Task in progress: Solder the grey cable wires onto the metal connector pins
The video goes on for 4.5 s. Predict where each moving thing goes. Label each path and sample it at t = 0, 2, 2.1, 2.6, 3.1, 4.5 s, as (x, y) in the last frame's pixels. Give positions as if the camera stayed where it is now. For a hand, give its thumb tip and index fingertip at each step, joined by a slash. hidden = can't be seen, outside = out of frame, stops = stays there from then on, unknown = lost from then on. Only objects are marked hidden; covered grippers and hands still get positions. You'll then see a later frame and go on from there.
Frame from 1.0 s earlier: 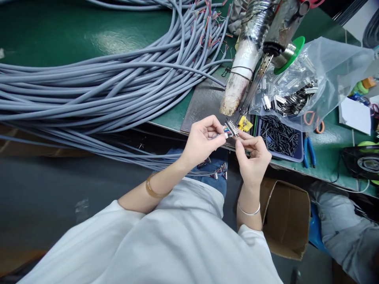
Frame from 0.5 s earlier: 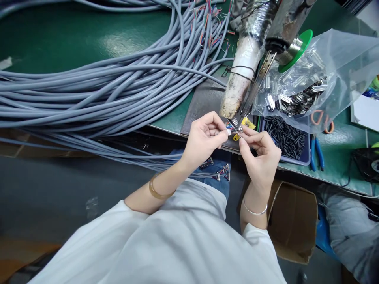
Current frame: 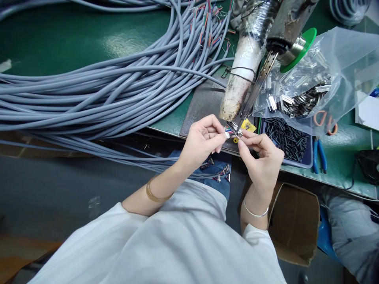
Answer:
grey cable: (217, 134) (181, 166) hidden hidden hidden hidden
metal pin connector: (235, 129) (217, 180) (213, 183) hidden hidden hidden
grey cable: (184, 69) (184, 69) (184, 69) (178, 77) (46, 18) (169, 166)
thin solder wire: hidden hidden hidden (255, 143) (275, 150) (281, 139)
left hand: (230, 135)/(221, 135) (214, 184)/(215, 188) (213, 178)/(215, 179) (180, 89)/(167, 91) outside (238, 152)/(232, 148)
right hand: (239, 142)/(241, 145) (296, 185)/(304, 177) (268, 168)/(277, 162) (254, 172)/(259, 174) (279, 160)/(283, 163) (303, 170)/(318, 182)

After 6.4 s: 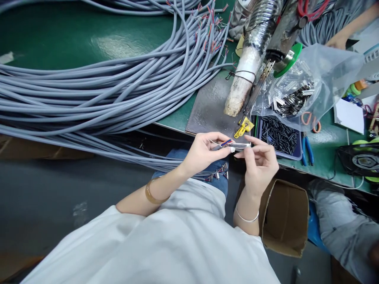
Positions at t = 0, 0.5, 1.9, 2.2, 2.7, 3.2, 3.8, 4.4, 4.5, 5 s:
grey cable: (169, 159) (170, 161) (174, 156) (175, 154) (176, 152) (176, 152) (176, 147) (173, 155) (171, 156) (167, 160)
metal pin connector: (240, 145) (235, 143) (240, 132) (241, 130) (242, 131) (240, 131) (240, 129) (238, 141) (235, 147) (233, 145)
left hand: (236, 150)/(234, 146) (236, 141)/(226, 140) (236, 135)/(229, 138) (238, 134)/(230, 136) (237, 132)/(230, 135) (237, 134)/(230, 135) (235, 133)/(231, 134) (232, 143)/(232, 136) (230, 143)/(230, 141) (234, 149)/(229, 139)
right hand: (247, 146)/(250, 153) (234, 154)/(231, 151) (243, 139)/(244, 147) (243, 138)/(244, 145) (241, 138)/(242, 144) (242, 139)/(243, 145) (238, 137)/(239, 143) (238, 146)/(239, 151) (245, 147)/(245, 150) (238, 148)/(236, 151)

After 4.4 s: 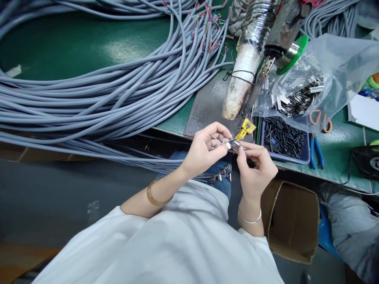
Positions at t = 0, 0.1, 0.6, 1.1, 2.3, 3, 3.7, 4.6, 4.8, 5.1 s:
grey cable: (169, 162) (167, 162) (163, 167) (165, 166) (175, 161) (174, 151) (175, 152) (168, 158) (167, 161) (164, 164)
metal pin connector: (238, 145) (235, 151) (232, 149) (233, 153) (238, 137) (239, 130) (238, 131) (239, 151) (238, 155) (235, 157)
left hand: (231, 148)/(231, 140) (229, 148)/(230, 145) (233, 154)/(227, 144) (232, 158)/(238, 152) (235, 141)/(226, 143) (235, 133)/(228, 137) (235, 135)/(230, 139) (228, 150)/(228, 146) (230, 155)/(229, 151) (229, 157)/(227, 152)
right hand: (238, 150)/(239, 156) (246, 152)/(246, 155) (238, 152)/(236, 156) (237, 156)/(234, 155) (241, 149)/(241, 152) (239, 142)/(240, 146) (239, 140)/(239, 145) (259, 148)/(259, 150) (244, 150)/(241, 149) (235, 151)/(232, 151)

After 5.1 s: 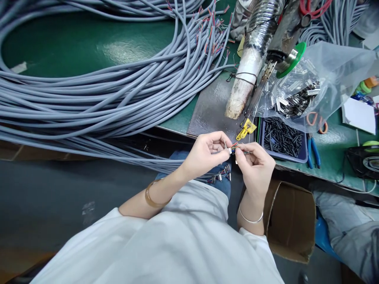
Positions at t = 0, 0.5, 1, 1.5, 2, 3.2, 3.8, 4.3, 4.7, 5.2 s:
grey cable: (169, 161) (168, 162) (169, 160) (169, 161) (170, 162) (173, 159) (178, 154) (180, 148) stops
metal pin connector: (237, 155) (236, 148) (236, 151) (236, 155) (234, 154) (236, 141) (237, 136) (239, 129) stops
left hand: (232, 155)/(230, 150) (233, 153)/(232, 150) (233, 148)/(228, 146) (234, 151)/(229, 149) (236, 154)/(234, 149) (236, 144)/(227, 143) (234, 140)/(228, 141) (235, 132)/(231, 135) stops
right hand: (237, 149)/(234, 150) (238, 148)/(237, 149) (237, 149)/(237, 150) (238, 149)/(236, 150) (236, 150)/(235, 155) (238, 154)/(239, 154) (239, 148)/(240, 150) (243, 140)/(244, 142) (240, 143)/(241, 146) (242, 140)/(242, 140)

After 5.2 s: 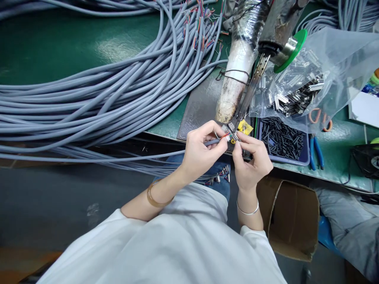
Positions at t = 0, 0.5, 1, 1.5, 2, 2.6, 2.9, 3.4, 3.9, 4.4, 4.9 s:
grey cable: (166, 156) (166, 153) (157, 164) (160, 153) (159, 158) (155, 168) (154, 169) (153, 172) (155, 170) (158, 169) (156, 172)
metal pin connector: (233, 133) (233, 135) (230, 148) (238, 152) (237, 156) (234, 158) (236, 162) (228, 165) (234, 158) (232, 155) (229, 163)
thin solder wire: hidden hidden hidden (250, 134) (251, 137) (251, 142) (250, 142) (248, 145) (256, 149) (246, 149) (249, 149)
left hand: (229, 139)/(223, 143) (227, 140)/(223, 144) (223, 147)/(223, 142) (219, 167)/(228, 171) (221, 173)/(226, 176) (217, 164)/(217, 161) (218, 162)/(216, 159) (219, 160)/(217, 153) (223, 162)/(221, 158) (220, 163)/(228, 154) (227, 172)/(224, 170)
right hand: (236, 144)/(235, 145) (234, 146)/(234, 150) (237, 151)/(238, 156) (240, 160)/(244, 164) (238, 164)/(242, 167) (238, 174)/(244, 178) (233, 168)/(238, 172) (230, 168)/(233, 173) (252, 165)/(247, 169) (218, 175)/(212, 171) (231, 172)/(225, 171)

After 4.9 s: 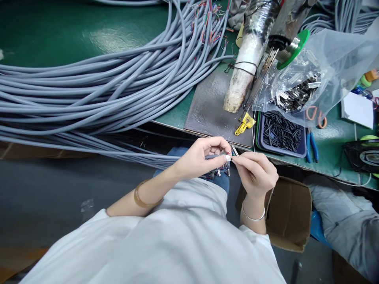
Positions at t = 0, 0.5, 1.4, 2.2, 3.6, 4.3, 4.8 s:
grey cable: (166, 157) (169, 155) (172, 151) (179, 139) (176, 139) (160, 153) (160, 155)
metal pin connector: (235, 151) (234, 140) (233, 135) (239, 122) (237, 124) (240, 148) (242, 147)
thin solder wire: (253, 138) (254, 130) (249, 128) hidden hidden (247, 131) hidden
left hand: (233, 159)/(230, 158) (234, 145)/(226, 143) (232, 144)/(227, 142) (233, 129)/(231, 130) (233, 133)/(228, 132) (230, 142)/(229, 140) (233, 152)/(231, 154)
right hand: (235, 160)/(231, 158) (254, 150)/(256, 146) (237, 146)/(239, 147) (241, 133)/(243, 134) (240, 136)/(240, 139) (240, 146)/(244, 152) (239, 152)/(244, 153)

